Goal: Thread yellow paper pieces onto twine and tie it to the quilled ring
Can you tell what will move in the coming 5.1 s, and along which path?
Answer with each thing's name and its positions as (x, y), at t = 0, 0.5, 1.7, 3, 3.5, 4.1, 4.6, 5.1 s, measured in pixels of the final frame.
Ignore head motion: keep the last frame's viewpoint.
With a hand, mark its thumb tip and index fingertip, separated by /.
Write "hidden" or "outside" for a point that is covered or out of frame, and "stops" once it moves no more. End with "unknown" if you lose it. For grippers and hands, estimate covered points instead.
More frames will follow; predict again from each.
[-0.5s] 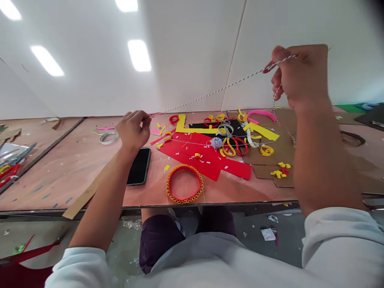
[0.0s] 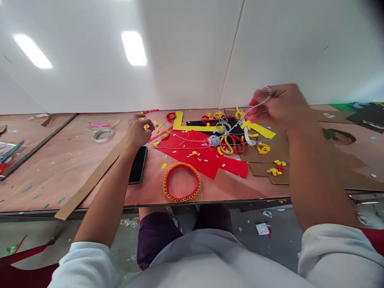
black-and-white striped twine: (231, 128) (198, 149) (205, 150) (194, 158) (199, 162) (200, 161) (202, 159) (200, 153)
left hand: (151, 128)/(153, 128) (197, 145)/(196, 148) (194, 144)/(192, 148) (166, 131)/(165, 135) (186, 137)/(182, 143) (185, 136)/(180, 143) (186, 135)/(180, 143) (190, 142)/(188, 148)
right hand: (250, 92)/(251, 104) (197, 144)/(198, 149) (201, 138)/(201, 142) (191, 156)/(194, 161) (193, 152)/(186, 151) (196, 151)/(189, 145) (202, 148)/(196, 137) (195, 144)/(200, 146)

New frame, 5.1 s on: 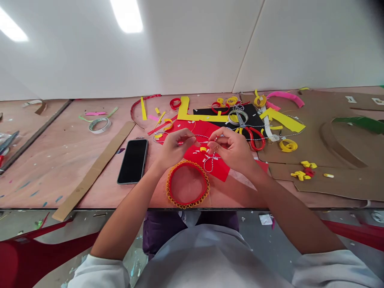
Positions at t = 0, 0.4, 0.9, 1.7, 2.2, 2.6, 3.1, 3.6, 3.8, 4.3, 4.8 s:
left hand: (198, 138)/(195, 145) (201, 142)/(201, 148) (207, 145)/(204, 152) (206, 144)/(205, 154) (210, 146)/(207, 154) (211, 147)/(207, 156) (211, 147)/(206, 156) (211, 148)/(207, 156) (210, 148)/(207, 156) (211, 149)/(207, 157) (213, 152)/(208, 157)
right hand: (205, 142)/(210, 143) (206, 142)/(209, 143) (206, 143)/(208, 146) (213, 146)/(214, 147) stops

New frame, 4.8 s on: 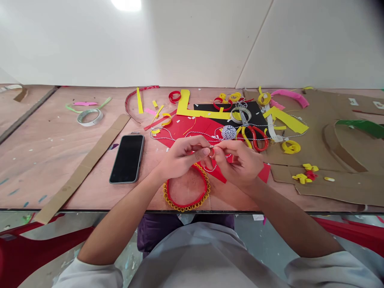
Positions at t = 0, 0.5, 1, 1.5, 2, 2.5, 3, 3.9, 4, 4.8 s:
black-and-white striped twine: (212, 150) (211, 152) (210, 151) (209, 149) (210, 147) (210, 146) (208, 142) (205, 141) stops
left hand: (218, 154)/(211, 159) (212, 153)/(208, 155) (207, 149)/(207, 156) (209, 143)/(207, 152) (203, 143)/(202, 151) (199, 133)/(199, 139) (203, 139)/(201, 145) (197, 138)/(193, 139) stops
right hand: (214, 148)/(215, 149) (213, 149)/(213, 151) (211, 150)/(211, 149) (202, 150)/(208, 145) (208, 149)/(213, 153) (208, 148)/(213, 153) (210, 143)/(215, 150) (202, 147)/(206, 150) (202, 148)/(206, 150) (203, 149)/(203, 152)

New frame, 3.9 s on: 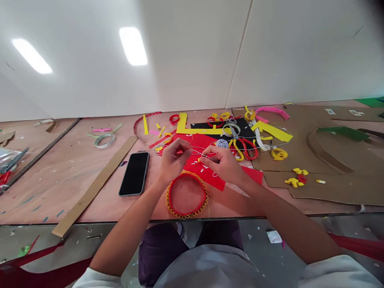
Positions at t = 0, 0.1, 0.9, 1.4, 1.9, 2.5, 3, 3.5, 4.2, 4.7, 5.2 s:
black-and-white striped twine: (200, 153) (200, 153) (198, 154) (200, 155) (201, 155) (200, 156) (203, 161) (202, 158) stops
left hand: (193, 151)/(190, 152) (193, 151)/(189, 152) (194, 151)/(190, 153) (200, 154)/(194, 156) (199, 152)/(193, 153) (202, 155)/(196, 157) (204, 158)/(200, 159) (204, 157)/(200, 159) (198, 157)/(202, 157) (197, 158)/(200, 159) (197, 160)/(202, 162)
right hand: (198, 158)/(202, 161) (197, 158)/(203, 161) (198, 159)/(200, 162) (197, 157)/(198, 161) (199, 156)/(203, 165) (202, 161)/(199, 159) (210, 160)/(207, 163) (203, 158)/(204, 163) (202, 156)/(203, 159) (199, 158)/(205, 160) (204, 156)/(206, 158)

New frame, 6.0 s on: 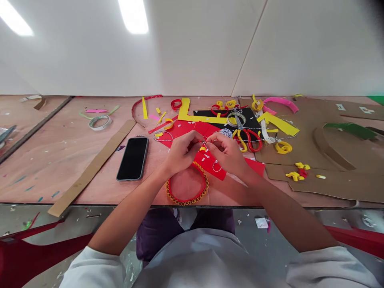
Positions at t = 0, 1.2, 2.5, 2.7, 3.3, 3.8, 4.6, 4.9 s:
left hand: (200, 144)/(203, 146) (203, 144)/(204, 146) (207, 146)/(203, 150) (208, 147)/(204, 150) (213, 148)/(206, 151) (208, 147)/(206, 148) (205, 148)/(205, 151) (204, 149)/(205, 150)
right hand: (205, 143)/(206, 147) (204, 147)/(206, 152) (212, 153)/(212, 153) (214, 153)/(214, 152) (208, 152)/(206, 157) (211, 150)/(209, 156) (207, 150)/(210, 151) (209, 146)/(210, 148)

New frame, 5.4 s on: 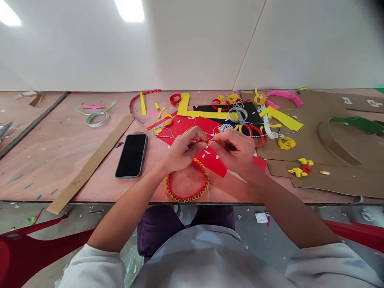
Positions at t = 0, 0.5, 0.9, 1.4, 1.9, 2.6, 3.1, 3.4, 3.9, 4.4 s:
left hand: (204, 144)/(203, 146) (210, 144)/(203, 145) (205, 143)/(205, 144) (203, 143)/(204, 143) (201, 142)/(206, 144) (201, 142)/(205, 146) (202, 142)/(206, 146) (200, 141)/(204, 145) (196, 144)/(199, 147) (196, 146)/(198, 149)
right hand: (209, 143)/(213, 146) (207, 147)/(207, 148) (209, 145)/(209, 147) (209, 144)/(208, 150) (208, 142)/(208, 147) (205, 142)/(204, 145) (202, 145)/(202, 143) (205, 145)/(207, 150) (209, 145)/(212, 149) (210, 144)/(212, 149)

